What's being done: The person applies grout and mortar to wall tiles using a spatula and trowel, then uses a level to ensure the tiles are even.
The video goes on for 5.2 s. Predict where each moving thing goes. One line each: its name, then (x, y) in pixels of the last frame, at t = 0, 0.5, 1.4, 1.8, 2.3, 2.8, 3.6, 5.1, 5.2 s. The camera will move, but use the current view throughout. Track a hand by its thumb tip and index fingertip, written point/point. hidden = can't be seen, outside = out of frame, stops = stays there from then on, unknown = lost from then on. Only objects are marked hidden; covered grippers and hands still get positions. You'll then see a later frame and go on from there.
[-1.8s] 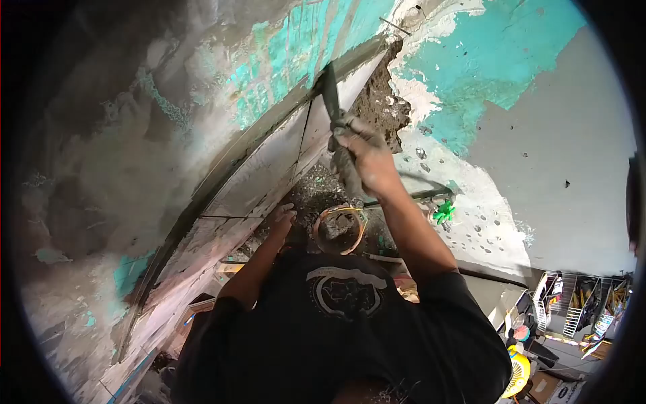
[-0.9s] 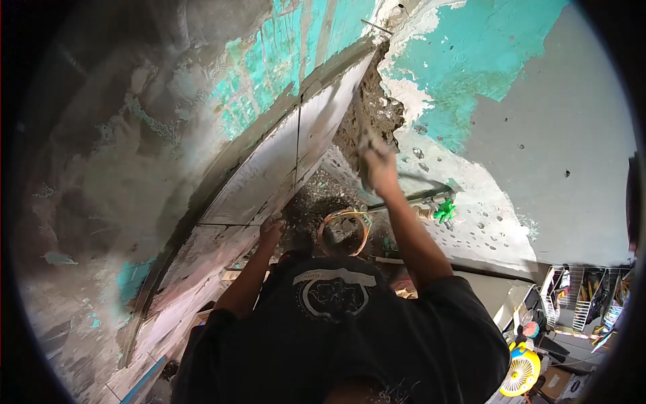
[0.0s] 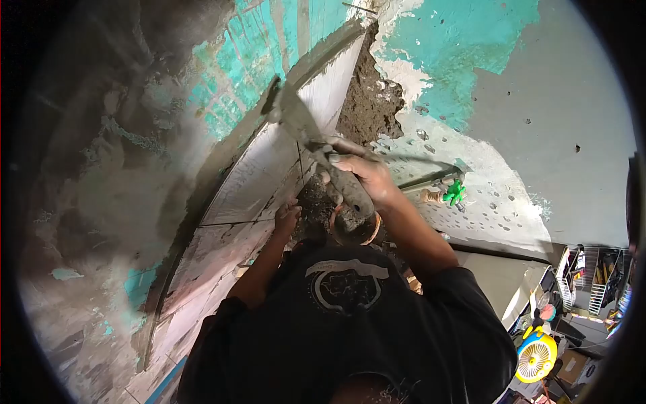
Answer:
mortar-covered putty knife: (318, 149) (331, 134) (346, 173) (351, 160) (369, 102) (381, 72) (372, 56) (296, 150) (293, 173)
left hand: (298, 209)/(297, 202) (288, 220)/(287, 213) (270, 246)/(269, 240) (269, 247)/(267, 242) (267, 244)/(264, 239) (265, 245)/(263, 240) (262, 243)/(260, 239) (265, 248)/(264, 242) (265, 253)/(265, 244)
right hand: (337, 158)/(315, 144) (340, 152)/(337, 130) (357, 176)/(344, 174) (360, 165)/(349, 164) (371, 115)/(365, 98) (384, 90)/(386, 73) (374, 76)/(374, 59) (294, 164)/(282, 158) (294, 183)/(279, 163)

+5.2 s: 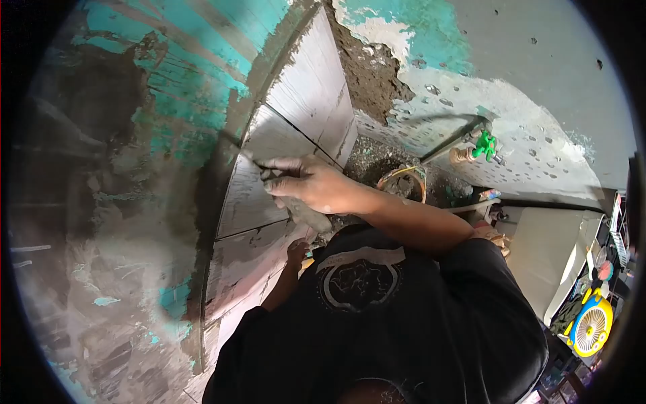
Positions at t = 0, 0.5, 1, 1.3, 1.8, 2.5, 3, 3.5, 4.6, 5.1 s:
mortar-covered putty knife: (268, 177) (303, 146) (359, 109) (354, 111) (336, 158) (412, 219) (405, 206) (405, 203) (408, 200) (413, 206)
left hand: (307, 246)/(306, 238) (293, 250)/(294, 245) (289, 268)/(288, 264) (289, 273)/(288, 269) (290, 256)/(291, 251) (320, 272)/(321, 265) (337, 280)/(334, 278) (337, 273)/(334, 273) (340, 277)/(338, 274) (339, 278)/(337, 276)
right hand: (269, 186)/(255, 170) (316, 167)/(302, 144) (358, 113)/(358, 114) (354, 114)/(353, 114) (342, 159)/(340, 154) (409, 213)/(410, 207) (404, 213)/(406, 213) (407, 207)/(409, 200) (410, 203)/(410, 197) (410, 210)/(415, 209)

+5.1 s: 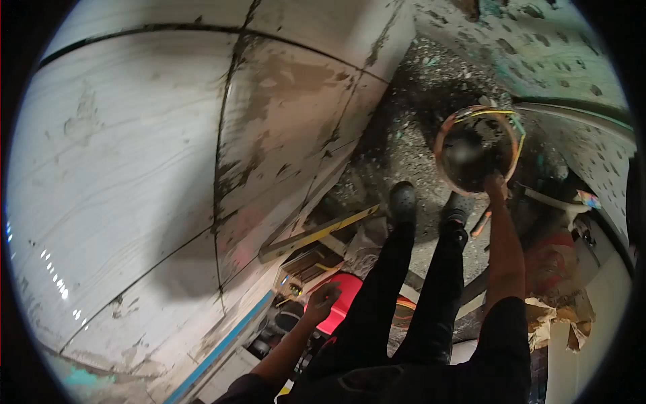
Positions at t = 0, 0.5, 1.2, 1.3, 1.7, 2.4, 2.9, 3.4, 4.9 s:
mortar-covered putty knife: (490, 172) (485, 174) hidden hidden hidden (474, 168) (474, 168) (474, 168) hidden
left hand: (339, 294)/(339, 285) (340, 293)/(341, 284) (338, 297)/(339, 290) (337, 298)/(338, 291) (343, 300)/(343, 293) (339, 298)/(339, 291) (338, 299)/(338, 292) (331, 295)/(332, 297) unknown
right hand: (486, 180)/(492, 178) (484, 181)/(487, 180) (374, 59)/(375, 61) (373, 58)/(374, 60) (372, 56)/(373, 62) (327, 155)/(329, 151) (327, 156)/(330, 152) (437, 204)/(441, 203) (504, 282)/(507, 279)

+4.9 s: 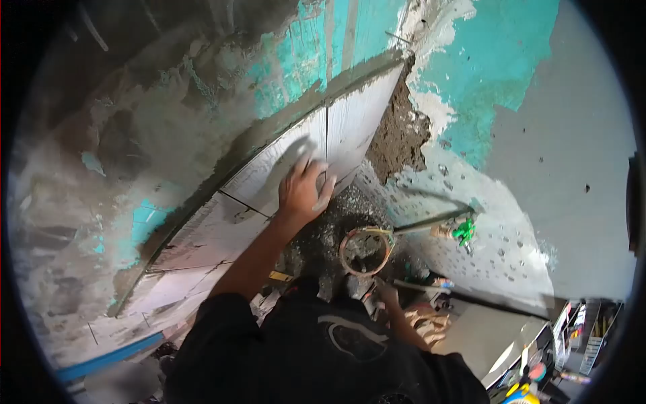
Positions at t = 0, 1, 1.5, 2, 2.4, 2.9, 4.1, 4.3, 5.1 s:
mortar-covered putty knife: hidden (361, 262) (366, 262) (416, 108) (358, 140) (389, 142) (360, 153) (371, 199) (360, 291)
left hand: (329, 177)/(324, 167) (275, 298)/(273, 295) (268, 290)/(268, 288) (272, 273)/(268, 273) (255, 279)/(254, 280) (263, 266)/(263, 262) (255, 261)/(256, 260) (250, 269)/(251, 269) (266, 298)/(263, 298)
right hand: (378, 291)/(379, 291) (361, 262)/(364, 261) (363, 268)/(362, 264) (412, 121)/(421, 110) (352, 156)/(359, 137) (390, 158)/(390, 141) (374, 172)/(365, 156) (388, 217)/(374, 209) (359, 297)/(363, 293)

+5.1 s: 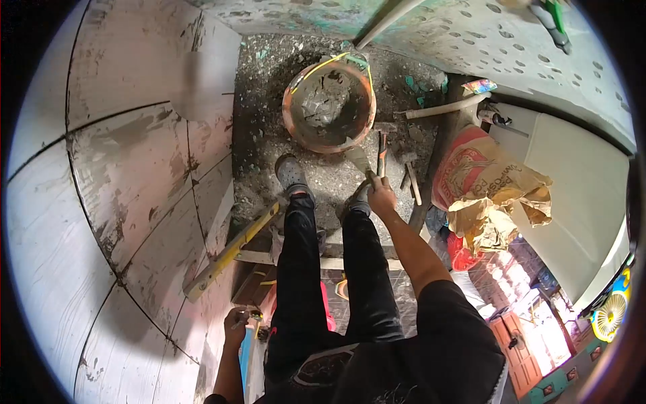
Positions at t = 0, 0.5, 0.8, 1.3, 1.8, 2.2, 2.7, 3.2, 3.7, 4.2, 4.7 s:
mortar-covered putty knife: (367, 172) (409, 244) (504, 245) (501, 218) (496, 194) (514, 244) hidden hidden hidden hidden hidden
left hand: (247, 312)/(246, 310) (251, 295)/(250, 291) (289, 295)/(286, 291) (281, 316)/(279, 311) (302, 317)/(296, 314) (287, 330)/(279, 325) (263, 318)/(261, 311) (249, 336)/(246, 332) (248, 338)/(246, 335) (239, 342)/(243, 340) (250, 335)/(253, 333)
right hand: (372, 188)/(373, 177) (408, 262)/(406, 255) (505, 252)/(503, 252) (466, 166)/(462, 165) (500, 203)/(494, 202) (515, 253)/(509, 255) unknown

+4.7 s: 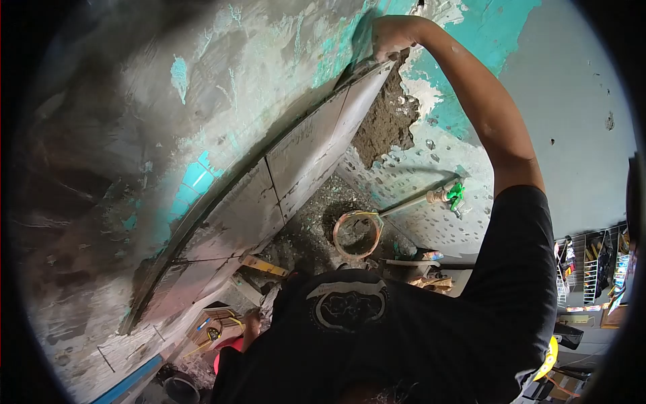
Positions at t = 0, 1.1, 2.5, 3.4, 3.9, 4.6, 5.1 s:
mortar-covered putty knife: (369, 63) (415, 68) (415, 78) (393, 75) (411, 77) (361, 111) (324, 139)
left hand: (258, 309)/(261, 310) (254, 305)/(257, 305) (263, 307)/(264, 307) (248, 316)/(249, 319) (258, 304)/(259, 305) (250, 293)/(250, 296) (243, 296)/(242, 297)
right hand: (380, 57)/(391, 53) (425, 75)/(428, 72) (423, 91)/(424, 91) (386, 92)/(397, 81) (409, 89)/(413, 78) (363, 124)/(358, 116) (313, 163)/(330, 137)

